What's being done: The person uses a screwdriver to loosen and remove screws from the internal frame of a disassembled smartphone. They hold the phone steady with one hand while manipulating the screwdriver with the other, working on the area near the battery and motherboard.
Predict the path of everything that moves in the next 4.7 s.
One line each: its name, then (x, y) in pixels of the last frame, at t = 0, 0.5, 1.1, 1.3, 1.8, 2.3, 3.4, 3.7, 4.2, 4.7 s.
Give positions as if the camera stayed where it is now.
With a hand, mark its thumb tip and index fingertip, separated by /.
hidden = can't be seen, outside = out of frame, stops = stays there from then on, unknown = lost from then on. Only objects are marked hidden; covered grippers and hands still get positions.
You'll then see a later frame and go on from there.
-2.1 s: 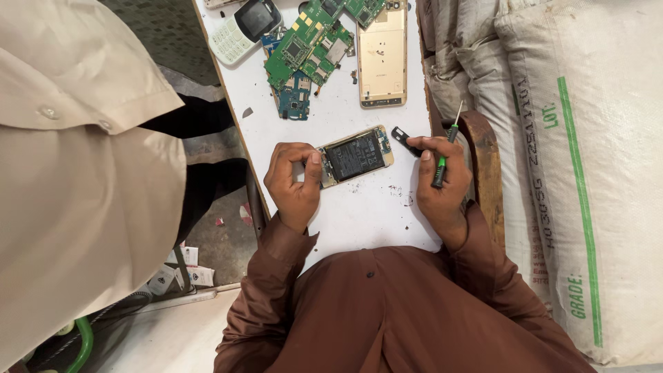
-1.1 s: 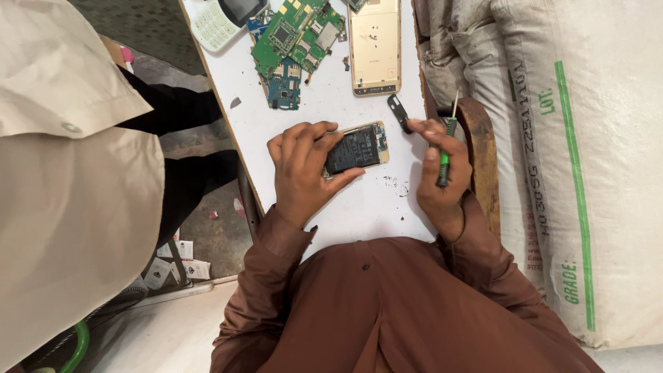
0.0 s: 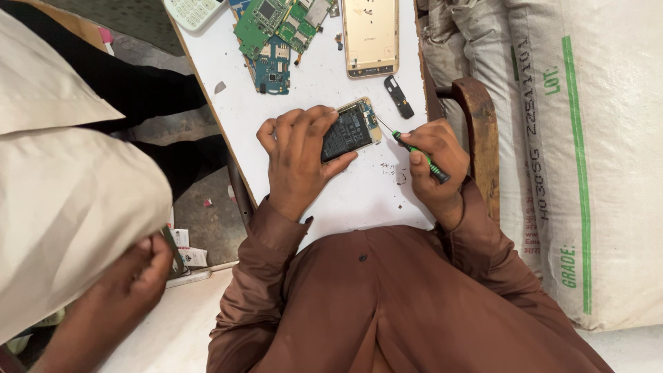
green and black screwdriver: (416, 154) (414, 149) (418, 139) (419, 137) (420, 134) (416, 153) (416, 149) (421, 145) (416, 144) (406, 154)
left hand: (357, 161)/(333, 113) (354, 160)/(335, 120) (354, 159)/(337, 128) (354, 158)/(336, 126) (355, 156)/(337, 118) (354, 153)/(336, 119) (352, 155)/(336, 120) (342, 145)/(320, 120) (301, 139)/(290, 130) (326, 168)/(297, 130)
right hand: (412, 150)/(408, 138) (401, 145)/(406, 133) (398, 147)/(409, 121) (399, 143)/(409, 119) (407, 137)/(414, 115) (403, 142)/(402, 135) (402, 140)/(402, 130) (409, 137)/(410, 124) (404, 139)/(404, 123) (393, 147)/(389, 135)

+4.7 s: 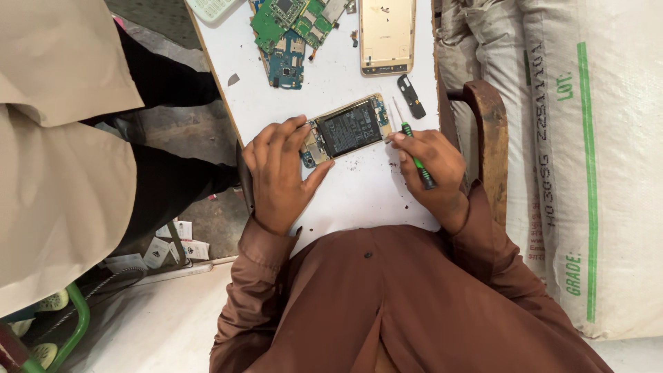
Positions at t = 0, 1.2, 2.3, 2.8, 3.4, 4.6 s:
opened smartphone with exposed battery: (344, 131) (341, 151) (336, 124) stops
green and black screwdriver: (415, 154) (445, 147) (446, 143) (448, 130) (428, 109) (417, 99)
left hand: (333, 166)/(307, 127) (347, 199)/(358, 140) (358, 144)/(329, 112) (361, 152)/(344, 111) stops
right hand: (402, 147)/(399, 134) (431, 149)/(424, 129) (440, 147)/(436, 126) (435, 149)/(442, 114) (415, 119)/(475, 83) (394, 103)/(455, 87)

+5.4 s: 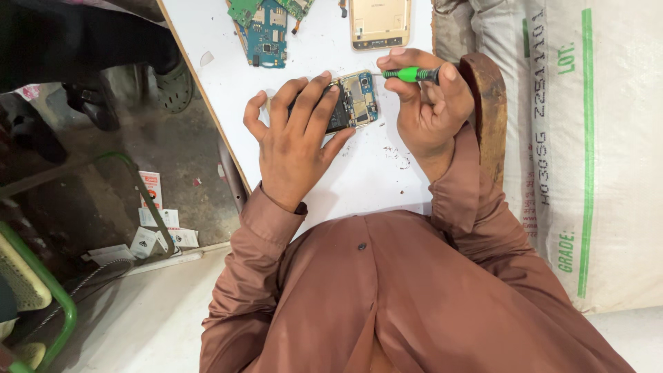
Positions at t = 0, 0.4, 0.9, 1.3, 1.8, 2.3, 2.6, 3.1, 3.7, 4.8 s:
green and black screwdriver: (407, 74) (404, 77) (385, 76) (381, 78) (390, 82) (391, 76) (399, 65) (397, 70) (393, 77) (396, 79)
right hand: (392, 79)/(449, 65) (388, 84)/(439, 73) (362, 87)/(398, 67) (358, 87)/(393, 72) (383, 79)/(405, 68) (386, 77)/(400, 65) (378, 90)/(425, 43) (400, 77)/(423, 55) (392, 97)/(410, 65) (394, 85)/(416, 63)

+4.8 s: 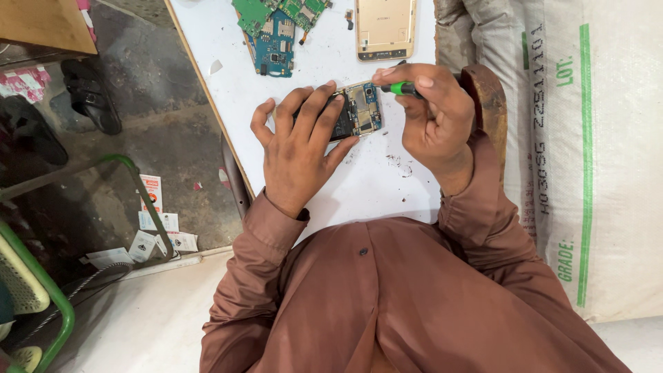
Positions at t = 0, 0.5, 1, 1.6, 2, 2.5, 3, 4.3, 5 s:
right hand: (398, 95)/(420, 75) (394, 91)/(423, 75) (380, 101)/(412, 80) (385, 103)/(411, 81) (398, 100)/(414, 84) (401, 98)/(428, 70) (396, 99)/(404, 90) (375, 124)/(390, 93) (381, 99)/(395, 69)

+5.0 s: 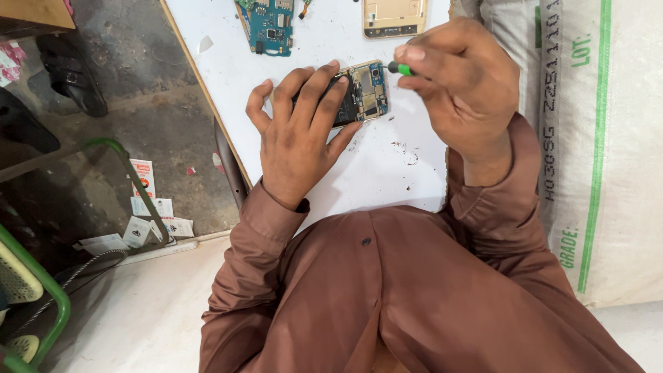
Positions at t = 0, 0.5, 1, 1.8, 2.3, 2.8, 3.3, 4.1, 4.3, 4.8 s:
green and black screwdriver: (403, 69) (407, 69) (410, 67) (440, 59) (458, 74) (448, 88) (433, 121) (407, 130) (405, 131) (423, 123)
left hand: (358, 128)/(342, 84) (357, 128)/(342, 86) (357, 128)/(342, 86) (356, 129)/(341, 86) (377, 116)/(360, 84) (371, 109)/(362, 105) (348, 72)/(350, 67) (369, 24)/(383, 12) (367, 25)/(380, 14) (343, 52)/(339, 26)
right hand: (389, 82)/(407, 49) (391, 84)/(413, 55) (401, 79)/(418, 46) (446, 70)/(485, 24) (473, 79)/(521, 34) (464, 93)/(509, 49) (447, 122)/(477, 89) (418, 128)/(436, 96) (417, 129)/(435, 96) (436, 124)/(466, 85)

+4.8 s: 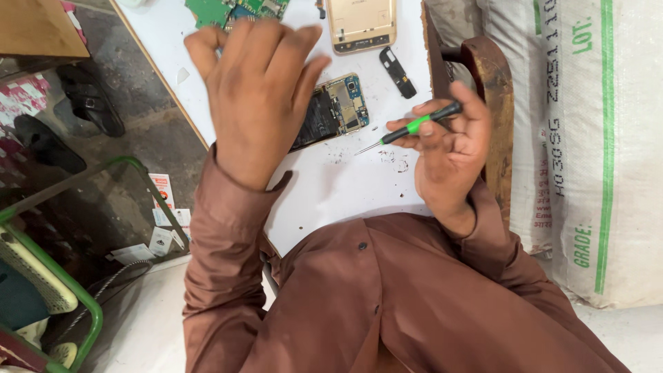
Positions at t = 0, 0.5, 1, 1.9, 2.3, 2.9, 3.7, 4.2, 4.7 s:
green and black screwdriver: (414, 126) (463, 78) (434, 105) (419, 119) (416, 122) (400, 133) (402, 133) (400, 133) (396, 142)
left hand: (320, 67)/(312, 42) (345, 149)/(311, 97) (352, 155)/(318, 84) (340, 127)/(315, 81) (334, 121)/(316, 82) (326, 117)/(315, 82) stops
right hand: (427, 127)/(457, 84) (452, 81)/(548, 34) (427, 111)/(484, 85) (415, 121)/(456, 105) (411, 124)/(448, 110) (396, 141)/(411, 138) (390, 140)/(410, 136) (390, 132)/(408, 137) (406, 139)/(401, 149)

